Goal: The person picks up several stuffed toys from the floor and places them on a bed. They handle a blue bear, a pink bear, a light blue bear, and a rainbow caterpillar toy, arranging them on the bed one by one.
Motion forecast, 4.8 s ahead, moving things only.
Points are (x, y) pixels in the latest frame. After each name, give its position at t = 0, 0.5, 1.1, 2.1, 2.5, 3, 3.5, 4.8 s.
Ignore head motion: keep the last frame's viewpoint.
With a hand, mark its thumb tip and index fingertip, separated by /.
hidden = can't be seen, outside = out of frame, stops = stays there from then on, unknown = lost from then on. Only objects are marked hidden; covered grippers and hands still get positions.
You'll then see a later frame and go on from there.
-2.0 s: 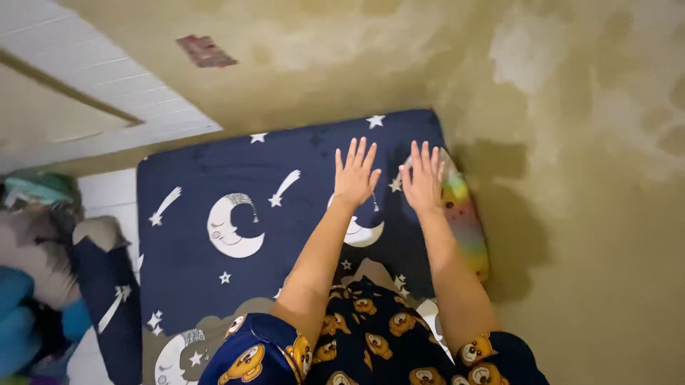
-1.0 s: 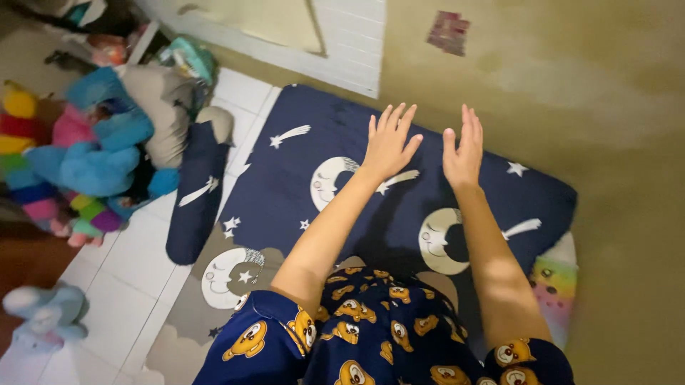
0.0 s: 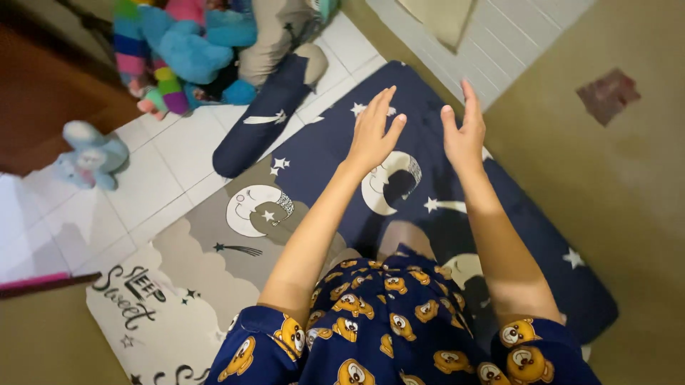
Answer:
left hand: (403, 117)/(395, 87) (407, 83)/(391, 58) (346, 74)/(326, 53) (138, 25)/(120, 8) (105, 11)/outside outside outside outside
right hand: (447, 108)/(465, 81) (451, 71)/(460, 35) (399, 48)/(400, 12) outside outside outside outside outside

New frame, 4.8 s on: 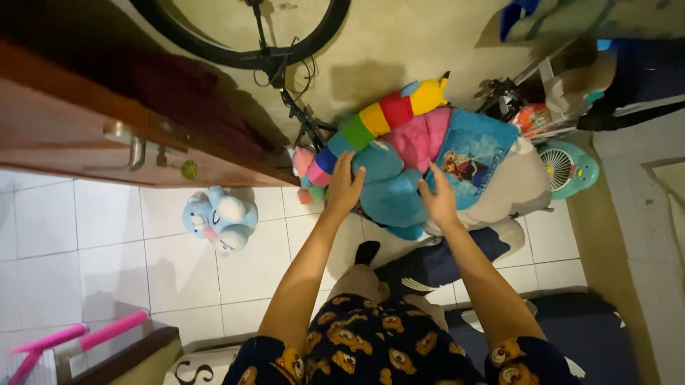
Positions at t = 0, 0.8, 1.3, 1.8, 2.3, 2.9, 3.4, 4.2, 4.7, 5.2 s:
bright blue teddy bear with pink heart: (387, 190) (387, 190) (387, 190) (386, 181) (385, 179) (405, 164) (428, 148) (487, 167) (531, 217) (587, 307)
left hand: (363, 169)/(354, 151) (363, 145)/(356, 138) (369, 150)/(363, 145) (375, 157)/(370, 154) (377, 162)/(372, 157) (420, 161)/(399, 133) (453, 142)/(431, 118) (512, 142)/(510, 127) (588, 188)/(558, 175) outside
right hand: (419, 182)/(428, 163) (398, 158)/(410, 146) (386, 155)/(397, 145) (377, 165)/(396, 154) (386, 170)/(398, 171) (412, 164)/(418, 161) (431, 162)/(438, 162) (530, 196)/(537, 193) (623, 273)/(632, 267) outside

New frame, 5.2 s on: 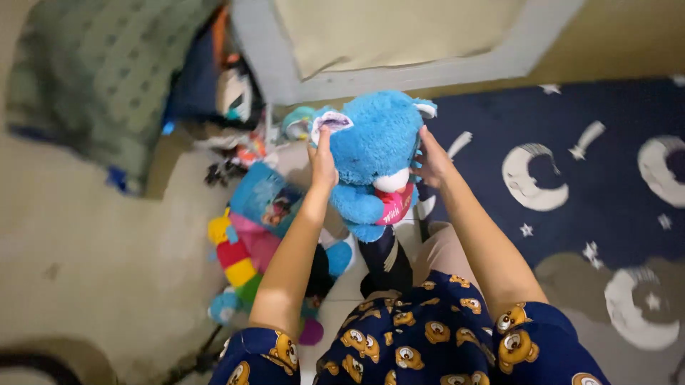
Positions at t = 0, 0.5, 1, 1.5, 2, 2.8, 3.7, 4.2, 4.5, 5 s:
bright blue teddy bear with pink heart: (375, 160) (491, 144) (592, 128) outside outside outside outside outside outside outside
left hand: (327, 118)/(320, 118) (459, 86)/(441, 92) (565, 74)/(552, 75) outside/(663, 48) outside outside outside outside outside outside
right hand: (421, 126)/(416, 126) (560, 116)/(548, 128) outside outside outside outside outside outside outside outside

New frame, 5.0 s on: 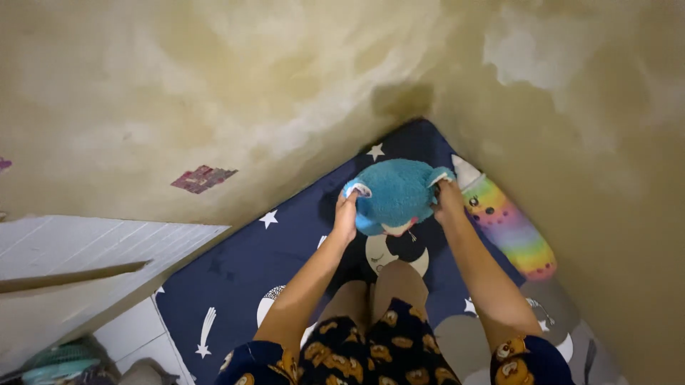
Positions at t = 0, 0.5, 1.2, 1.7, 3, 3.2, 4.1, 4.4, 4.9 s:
bright blue teddy bear with pink heart: (396, 195) (375, 160) (365, 155) (366, 146) (368, 162) stops
left hand: (358, 189)/(355, 182) (344, 157)/(340, 157) (343, 156)/(338, 158) (343, 143)/(337, 144) (347, 152)/(334, 157) (342, 147)/(331, 153) (324, 155)/(311, 151) (315, 172)/(296, 166) (296, 230)/(266, 223)
right hand: (436, 174)/(440, 172) (409, 137)/(411, 133) (394, 139)/(394, 136) (386, 127)/(388, 126) (407, 116)/(410, 114) (406, 110)/(409, 108) (395, 99)/(398, 89) (387, 95)/(385, 81) (356, 124)/(344, 105)

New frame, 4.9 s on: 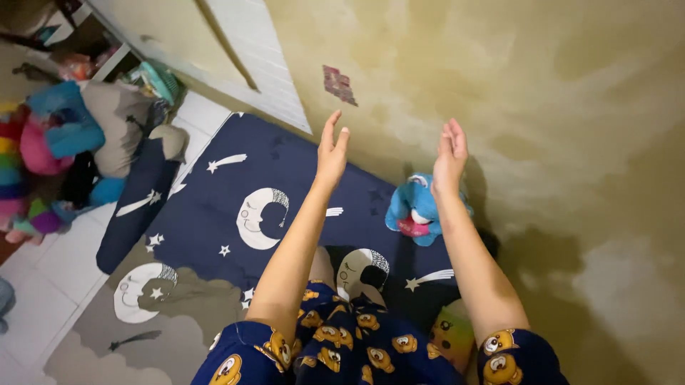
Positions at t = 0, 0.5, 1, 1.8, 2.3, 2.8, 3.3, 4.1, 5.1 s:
left hand: (346, 131)/(340, 110) (265, 118)/(259, 102) (153, 96)/(149, 80) (24, 106)/(17, 91) (3, 120)/outside outside outside outside outside
right hand: (444, 136)/(453, 120) (369, 106)/(373, 89) (255, 75)/(259, 61) (127, 65)/(124, 53) (78, 66)/(73, 57) (21, 58)/(11, 52) outside outside outside

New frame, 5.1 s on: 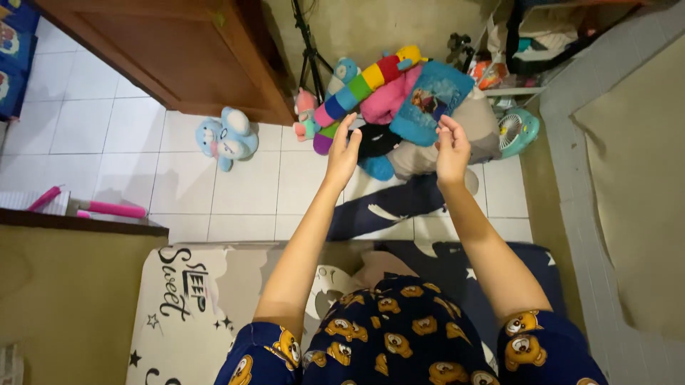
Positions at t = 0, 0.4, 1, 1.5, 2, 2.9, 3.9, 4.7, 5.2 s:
pink teddy bear: (387, 98) (387, 98) (387, 98) (387, 98) (387, 98) (387, 98) (387, 98) (402, 85) (402, 75)
rainbow caterpillar plush: (365, 82) (365, 82) (365, 82) (365, 82) (365, 82) (365, 82) (365, 82) (365, 74) (355, 64)
left hand: (357, 131)/(355, 115) (366, 83)/(364, 66) (386, 46)/(384, 35) outside outside (374, 26)/(373, 29) (385, 60)/(384, 65) (383, 57)/(383, 55) (373, 47)/(370, 45)
right hand: (444, 130)/(443, 118) (451, 85)/(449, 74) (463, 68)/(462, 58) (437, 14)/(438, 8) (427, 12)/(428, 8) (412, 67)/(412, 66) (401, 87)/(405, 91) (395, 80)/(394, 85) (393, 71)/(398, 74)

